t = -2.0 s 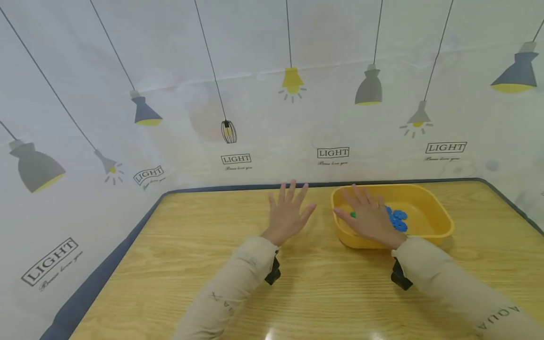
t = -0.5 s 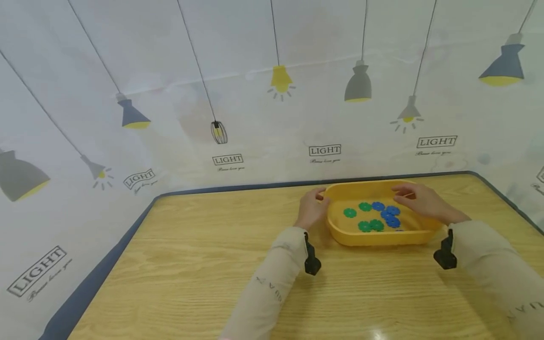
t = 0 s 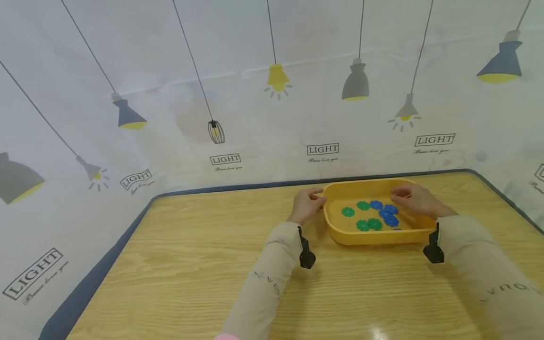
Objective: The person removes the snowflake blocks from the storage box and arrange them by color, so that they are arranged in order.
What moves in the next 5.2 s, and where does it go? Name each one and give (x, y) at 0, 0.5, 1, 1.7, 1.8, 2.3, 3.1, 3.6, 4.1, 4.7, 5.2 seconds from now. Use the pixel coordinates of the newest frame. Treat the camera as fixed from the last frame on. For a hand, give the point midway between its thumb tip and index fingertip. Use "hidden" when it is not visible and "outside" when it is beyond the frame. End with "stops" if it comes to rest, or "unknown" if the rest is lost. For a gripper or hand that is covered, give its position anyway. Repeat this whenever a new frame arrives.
blue snowflake block: (391, 209) (391, 209) (390, 209) (390, 208) (390, 210) (390, 211) (378, 219) (360, 242) (344, 267) (338, 268) (335, 268)
right hand: (385, 194) (382, 200) (384, 205) (385, 207) (386, 207) (384, 204) (374, 213) (355, 233) (340, 256) (332, 257) (330, 258)

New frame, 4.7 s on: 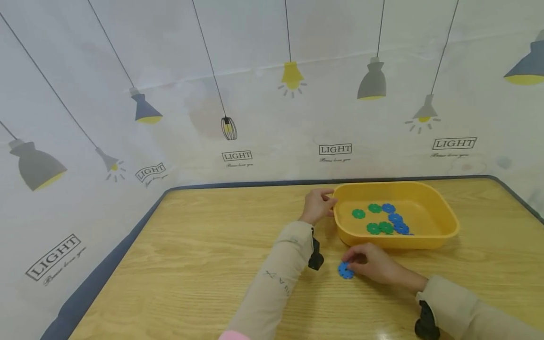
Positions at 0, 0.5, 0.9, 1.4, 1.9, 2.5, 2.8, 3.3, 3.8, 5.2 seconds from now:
blue snowflake block: (401, 229) (401, 229) (401, 229) (401, 229) (401, 229) (401, 229) (401, 229) (398, 226) (398, 226) (383, 228)
right hand: (341, 259) (339, 259) (339, 259) (355, 236) (381, 206) (388, 214) (388, 218) (388, 223) (391, 225) (376, 222)

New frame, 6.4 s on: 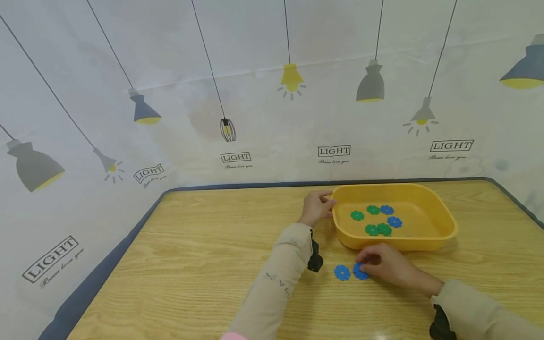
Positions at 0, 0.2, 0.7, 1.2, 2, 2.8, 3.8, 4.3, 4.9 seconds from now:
right hand: (353, 261) (353, 261) (356, 260) (375, 229) (384, 205) (384, 215) (383, 220) (383, 219) (386, 213)

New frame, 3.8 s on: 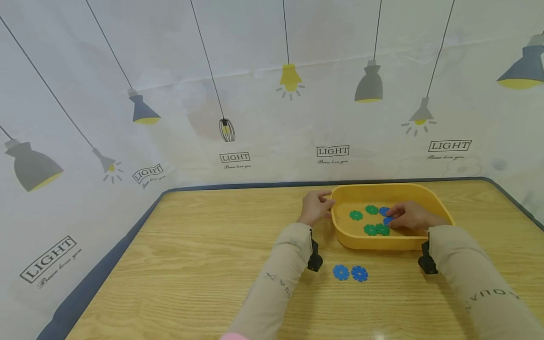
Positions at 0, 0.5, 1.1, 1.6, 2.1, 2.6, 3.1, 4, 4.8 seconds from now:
blue snowflake block: (389, 220) (389, 220) (391, 220) (383, 217) (383, 240) (382, 270) (381, 273) stops
right hand: (382, 220) (382, 219) (385, 213) (379, 211) (379, 232) (376, 260) (371, 262) (372, 260) (373, 210)

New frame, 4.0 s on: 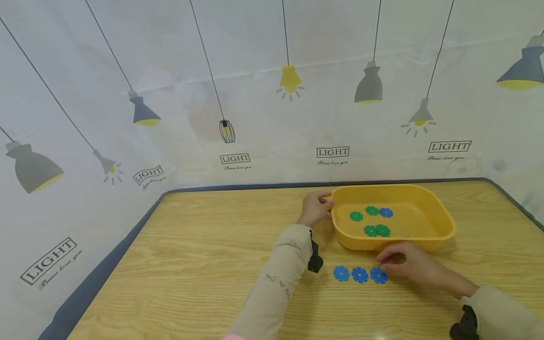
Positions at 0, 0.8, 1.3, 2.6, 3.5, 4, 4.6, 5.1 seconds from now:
blue snowflake block: (386, 212) (386, 212) (386, 212) (385, 216) (390, 220) (391, 218) (398, 236) (403, 268)
right hand: (372, 261) (373, 211) (373, 202) (376, 213) (384, 215) (385, 212) (392, 228) (397, 257)

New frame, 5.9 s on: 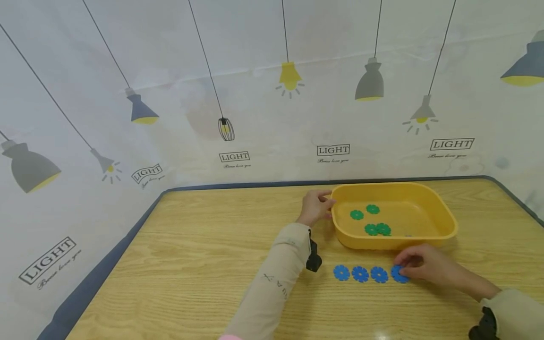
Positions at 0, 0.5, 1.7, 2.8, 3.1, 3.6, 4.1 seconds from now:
right hand: (391, 264) (392, 260) (387, 222) (393, 229) (388, 225) (392, 223) (394, 214)

